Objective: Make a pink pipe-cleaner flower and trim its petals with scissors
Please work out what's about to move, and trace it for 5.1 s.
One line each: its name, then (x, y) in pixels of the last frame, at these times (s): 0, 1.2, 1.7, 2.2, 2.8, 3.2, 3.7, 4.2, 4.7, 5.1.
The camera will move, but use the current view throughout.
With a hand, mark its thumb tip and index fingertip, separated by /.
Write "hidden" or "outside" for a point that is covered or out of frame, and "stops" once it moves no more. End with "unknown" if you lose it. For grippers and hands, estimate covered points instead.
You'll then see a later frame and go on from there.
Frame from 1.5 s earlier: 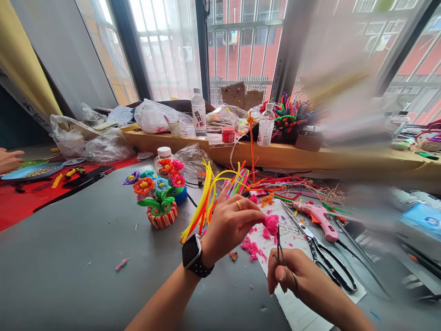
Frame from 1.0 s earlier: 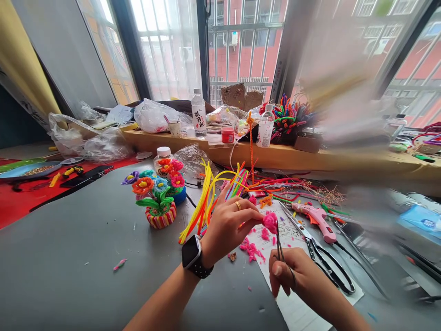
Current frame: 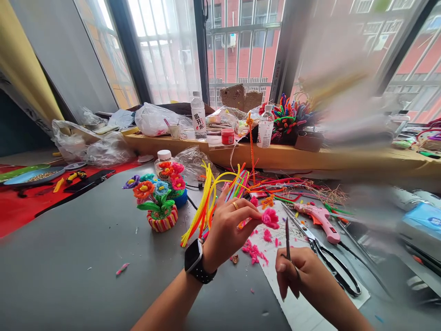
pink pipe-cleaner flower: (270, 218) (277, 225) (273, 221) (273, 226) (273, 224) (273, 222) (280, 235) (270, 221) (273, 227) (272, 227)
small metal scissors: (288, 243) (285, 248) (286, 244) (281, 249) (282, 245) (295, 238) (331, 241) (287, 240) (278, 250) (280, 248)
left hand: (260, 218)/(261, 224) (266, 226)/(265, 232) (263, 220)/(264, 225) (262, 220)/(269, 225) (261, 220)/(267, 225) (263, 222)/(268, 224) (273, 233)/(278, 230) (262, 219)/(266, 219) (264, 222)/(271, 221) (263, 221)/(269, 222)
right hand: (274, 259)/(283, 299) (273, 262)/(280, 296) (275, 258)/(289, 303) (272, 273)/(276, 298) (272, 262)/(283, 302) (279, 251)/(281, 284) (287, 239)/(294, 257) (291, 264)/(267, 281) (282, 275)/(269, 310) (283, 271)/(274, 312)

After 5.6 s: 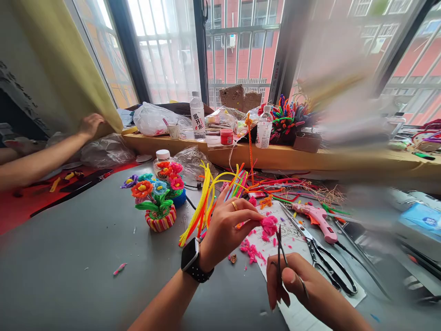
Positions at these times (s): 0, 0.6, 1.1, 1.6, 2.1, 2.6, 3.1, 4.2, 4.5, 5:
small metal scissors: (280, 246) (278, 242) (281, 246) (278, 249) (278, 249) (278, 249) (284, 242) (322, 232) (283, 242) (280, 245)
right hand: (283, 273)/(273, 309) (276, 266)/(278, 315) (274, 263)/(288, 315) (283, 280)/(282, 320) (277, 275)/(284, 324) (269, 274)/(289, 318) (277, 264)/(288, 310) (291, 238)/(283, 258) (284, 269)/(266, 287) (279, 271)/(275, 303)

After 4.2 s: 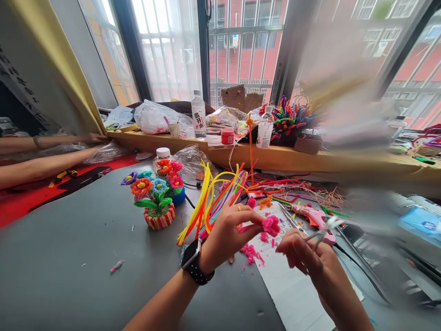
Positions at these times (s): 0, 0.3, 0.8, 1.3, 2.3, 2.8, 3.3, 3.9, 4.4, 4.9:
small metal scissors: (321, 234) (282, 243) (279, 245) (278, 242) (280, 245) (279, 243) (280, 240) (275, 246) (275, 244) (278, 241)
left hand: (267, 228)/(267, 229) (264, 225)/(265, 225) (263, 226)/(267, 228) (262, 225)/(263, 226) (266, 230)/(263, 236) (264, 230)/(263, 236) (259, 222)/(261, 226) (259, 223)/(264, 226) stops
right hand: (290, 239)/(281, 259) (283, 270)/(264, 288) (277, 272)/(273, 304) (269, 264)/(280, 307) (269, 267)/(270, 294) (268, 260)/(276, 296) (264, 255)/(281, 299) (266, 271)/(265, 297) (264, 263)/(273, 302) (265, 255)/(283, 301)

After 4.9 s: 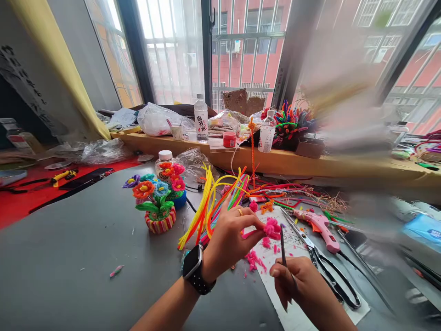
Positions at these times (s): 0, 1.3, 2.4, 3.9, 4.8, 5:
pink pipe-cleaner flower: (272, 228) (254, 209) (261, 216) (286, 252) (279, 254) (278, 252)
small metal scissors: (283, 248) (273, 264) stops
left hand: (264, 232)/(264, 235) (263, 219)/(268, 220) (271, 227)/(272, 231) (282, 253)/(283, 251) (277, 255)/(273, 258) (276, 255)/(273, 258)
right hand: (268, 262)/(287, 311) (282, 260)/(280, 248) (270, 245)/(268, 246) (292, 245)/(290, 249) (289, 252)/(290, 270) (287, 248)/(288, 266)

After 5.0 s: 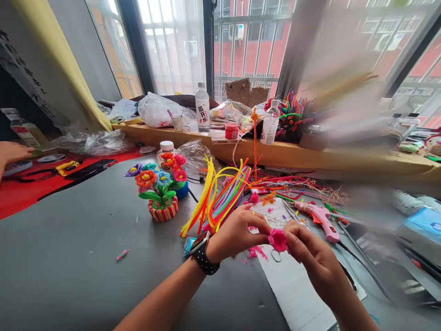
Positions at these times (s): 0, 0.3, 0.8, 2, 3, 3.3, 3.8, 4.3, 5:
pink pipe-cleaner flower: (278, 240) (276, 239) (276, 231) (272, 231) (270, 227) (271, 227) (270, 221) (270, 226) (271, 225)
left hand: (276, 242)/(273, 245) (274, 242)/(272, 245) (282, 241)/(274, 245) (278, 245)/(274, 251) (268, 233)/(265, 241) (270, 233)/(266, 243) (265, 229)/(263, 236) (269, 233)/(263, 239) (276, 236)/(267, 241)
right hand: (288, 235)/(288, 253) (284, 234)/(282, 248) (293, 238)/(285, 229) (294, 242)/(280, 233) (288, 241)/(278, 232) (286, 238)/(279, 231) (285, 237)/(280, 224) (285, 240)/(276, 230) (286, 236)/(279, 229)

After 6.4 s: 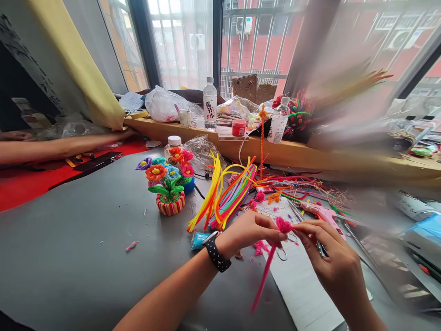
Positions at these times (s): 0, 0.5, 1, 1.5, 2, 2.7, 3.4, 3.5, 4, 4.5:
pink pipe-cleaner flower: (284, 225) (283, 222) (283, 226) (282, 227) (287, 226) (301, 233) (296, 231) (296, 231) (295, 229) (296, 239)
left hand: (290, 239)/(282, 244) (290, 234)/(281, 242) (286, 234)/(276, 243) (286, 235)/(277, 246) (293, 234)/(287, 247) (300, 237)/(303, 236) (296, 233)/(298, 238) (297, 232)/(297, 239) (294, 231)/(295, 240) (302, 250)/(299, 254)
right hand: (300, 235)/(295, 231) (299, 231)/(296, 226) (300, 236)/(289, 225) (298, 235)/(291, 227) (300, 233)/(298, 226) (302, 241)/(306, 225) (306, 243)/(304, 236) (305, 244)/(301, 235) (304, 242)/(300, 235) (307, 246)/(304, 245)

